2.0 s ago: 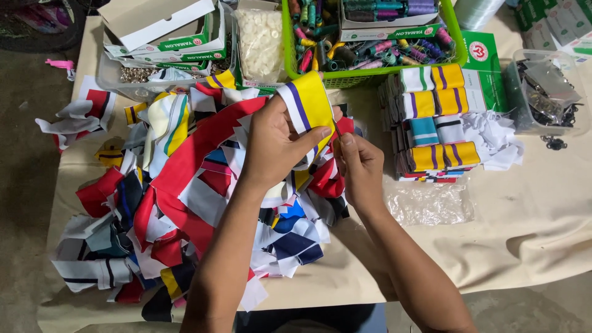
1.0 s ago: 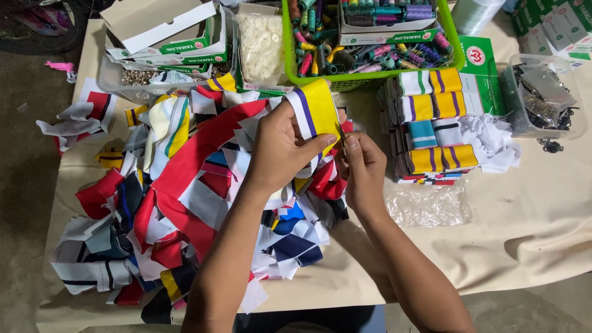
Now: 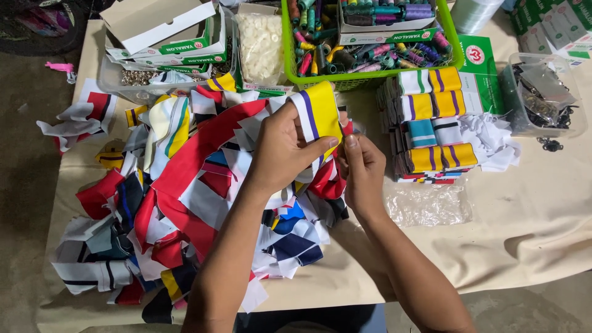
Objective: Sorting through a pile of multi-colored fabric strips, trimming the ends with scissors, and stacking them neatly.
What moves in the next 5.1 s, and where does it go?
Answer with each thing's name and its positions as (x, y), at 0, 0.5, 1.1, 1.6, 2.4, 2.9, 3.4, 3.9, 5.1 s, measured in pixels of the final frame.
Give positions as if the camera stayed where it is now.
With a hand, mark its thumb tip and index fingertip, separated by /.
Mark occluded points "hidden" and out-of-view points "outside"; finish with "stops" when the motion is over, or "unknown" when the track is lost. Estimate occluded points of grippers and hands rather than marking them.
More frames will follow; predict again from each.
yellow fabric strip with purple and white stripes: (317, 115) (300, 107) (301, 105) (308, 108) (315, 113) (316, 114) (319, 115) (322, 117) (331, 121)
small black thread snips: (344, 137) (331, 125) (330, 121) (334, 122) (338, 123) (339, 123) (342, 123) (344, 122) (352, 121)
left hand: (343, 139)/(326, 109) (327, 128)/(310, 98) (327, 127)/(312, 96) (340, 133)/(325, 103) (350, 134)/(332, 103) (356, 137)/(336, 103) (359, 139)/(340, 103) (360, 145)/(342, 106) (364, 148)/(350, 111)
right hand: (354, 135)/(339, 155) (340, 122)/(325, 146) (338, 117)/(324, 141) (344, 118)/(330, 142) (347, 117)/(332, 142) (349, 117)/(334, 143) (350, 117)/(336, 144) (354, 117)/(334, 142) (362, 118)/(339, 139)

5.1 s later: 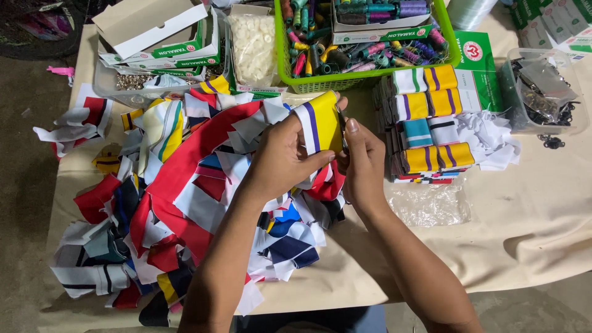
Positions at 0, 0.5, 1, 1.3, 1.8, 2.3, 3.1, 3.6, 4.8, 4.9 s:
yellow fabric strip with purple and white stripes: (320, 125) (320, 126) (322, 126) (322, 127) (325, 127) (328, 129) (332, 131) (333, 134) (298, 116) (294, 114)
small black thread snips: (343, 123) (343, 124) (345, 123) (346, 124) (347, 125) (350, 126) (354, 129) (354, 130) (331, 148) (333, 156)
left hand: (353, 152)/(339, 114) (352, 153)/(341, 116) (354, 153)/(343, 114) (355, 152)/(344, 114) (353, 154)/(343, 115) (337, 163)/(329, 131) (338, 168)/(330, 135) (333, 171)/(326, 139) (329, 156)/(321, 99) (322, 150)/(313, 95)
right hand: (353, 120)/(331, 142) (352, 118)/(329, 140) (354, 121)/(331, 141) (352, 116)/(328, 139) (354, 116)/(331, 137) (357, 118)/(334, 136) (360, 119)/(339, 142) (360, 115)/(339, 140) (326, 146)/(319, 153) (306, 154)/(310, 148)

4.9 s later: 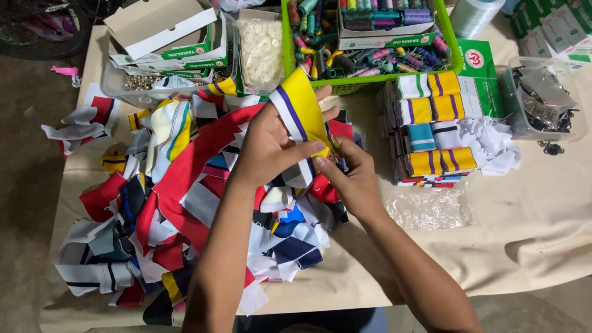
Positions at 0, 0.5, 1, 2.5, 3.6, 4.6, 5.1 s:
yellow fabric strip with purple and white stripes: (302, 116) (224, 103) (169, 96) (302, 125) (295, 116) (284, 115) (270, 99)
small black thread snips: (339, 157) (370, 143) (353, 140) (447, 102) (335, 128) (341, 109) (314, 101)
left hand: (330, 151)/(322, 96) (212, 81)/(203, 54) (172, 91)/(194, 103) (303, 127)/(303, 128) (283, 108)/(286, 103) (274, 87)/(278, 84) (293, 99)/(278, 70)
right hand: (312, 155)/(316, 150) (350, 134)/(342, 142) (339, 144)/(336, 146) (425, 101)/(411, 90) (307, 148)/(305, 140) (342, 86)/(326, 106) (319, 106)/(315, 114)

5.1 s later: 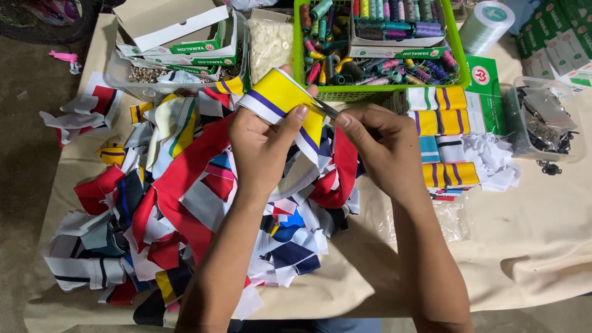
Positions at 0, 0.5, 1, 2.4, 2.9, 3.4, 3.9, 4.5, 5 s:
yellow fabric strip with purple and white stripes: (287, 106) (294, 110) (294, 111) (301, 115) (298, 115) (301, 117) (304, 120) (311, 126) (310, 126)
small black thread snips: (330, 111) (333, 115) (332, 119) (335, 125) (333, 126) (334, 125) (335, 123) (337, 124) (340, 124)
left hand: (311, 109)/(297, 77) (322, 114)/(310, 84) (321, 114)/(310, 84) (329, 123)/(319, 89) (320, 126)/(308, 83) (324, 130)/(313, 85) (329, 137)/(317, 84) (336, 146)/(326, 86) (338, 144)/(324, 83)
right hand: (335, 116)/(330, 124) (337, 111)/(333, 136) (338, 108)/(331, 142) (342, 121)/(330, 156) (340, 125)/(347, 159) (339, 125)/(348, 161) (341, 126)/(347, 159) (343, 129)/(337, 161) (346, 128)/(338, 161)

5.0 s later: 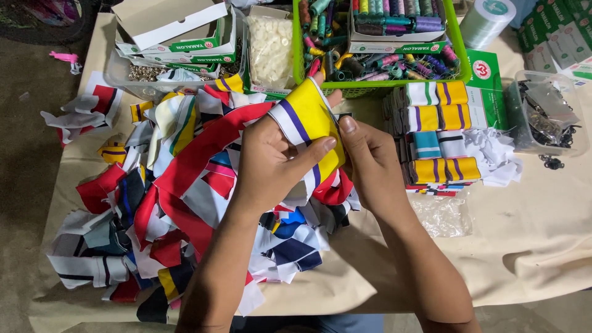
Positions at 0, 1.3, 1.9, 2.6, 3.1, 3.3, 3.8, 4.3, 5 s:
yellow fabric strip with purple and white stripes: (308, 122) (307, 134) (293, 127) (304, 132) (301, 132) (289, 128) (293, 125) (298, 128) (308, 129)
small black thread snips: (338, 120) (332, 120) (341, 115) (345, 126) (352, 129) (354, 122) (328, 125) (323, 123) (328, 121)
left hand: (336, 141)/(321, 79) (307, 117)/(305, 116) (278, 96)/(282, 105) (296, 105)/(297, 114) (290, 105)/(295, 112) (273, 98)/(278, 105) (286, 97)/(284, 98) (289, 103)/(290, 101) (300, 112)/(299, 110)
right hand: (344, 124)/(336, 157) (342, 116)/(333, 157) (350, 111)/(339, 151) (350, 118)/(337, 146) (352, 125)/(351, 147) (354, 120)/(348, 141) (338, 123)/(328, 164) (336, 124)/(320, 164) (339, 124)/(322, 162)

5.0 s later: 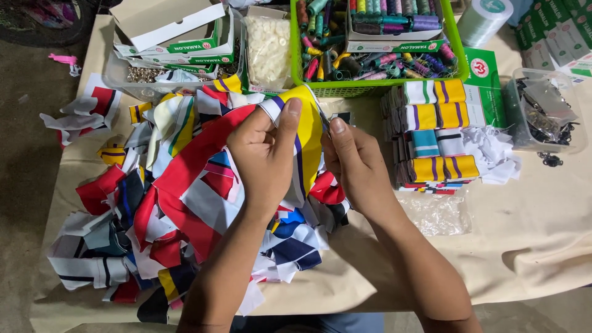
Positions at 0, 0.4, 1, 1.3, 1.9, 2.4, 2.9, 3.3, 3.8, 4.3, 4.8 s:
yellow fabric strip with purple and white stripes: (305, 128) (310, 130) (281, 127) (329, 129) (315, 124) (323, 116) (312, 129) (283, 118) (286, 121) stops
small black thread snips: (325, 120) (325, 119) (342, 110) (390, 111) (385, 105) (363, 113) (364, 114) (327, 123) (320, 129) (313, 125) (315, 126)
left hand: (297, 111)/(296, 109) (305, 112)/(302, 111) (272, 91)/(276, 88) (348, 133)/(343, 119) (338, 117)/(325, 119) (327, 111)/(326, 119) (304, 107)/(304, 120) (274, 96)/(276, 101) (292, 94)/(301, 91) (283, 97)/(297, 91) (282, 100)/(301, 103)
right hand: (335, 122)/(319, 160) (335, 122)/(316, 156) (348, 134)/(324, 118) (374, 103)/(357, 93) (367, 97)/(344, 99) (328, 126)/(330, 126) (332, 119)/(332, 111) (333, 116)/(322, 152) (327, 120)/(312, 157) (323, 125)/(305, 154) (321, 128)/(323, 164)

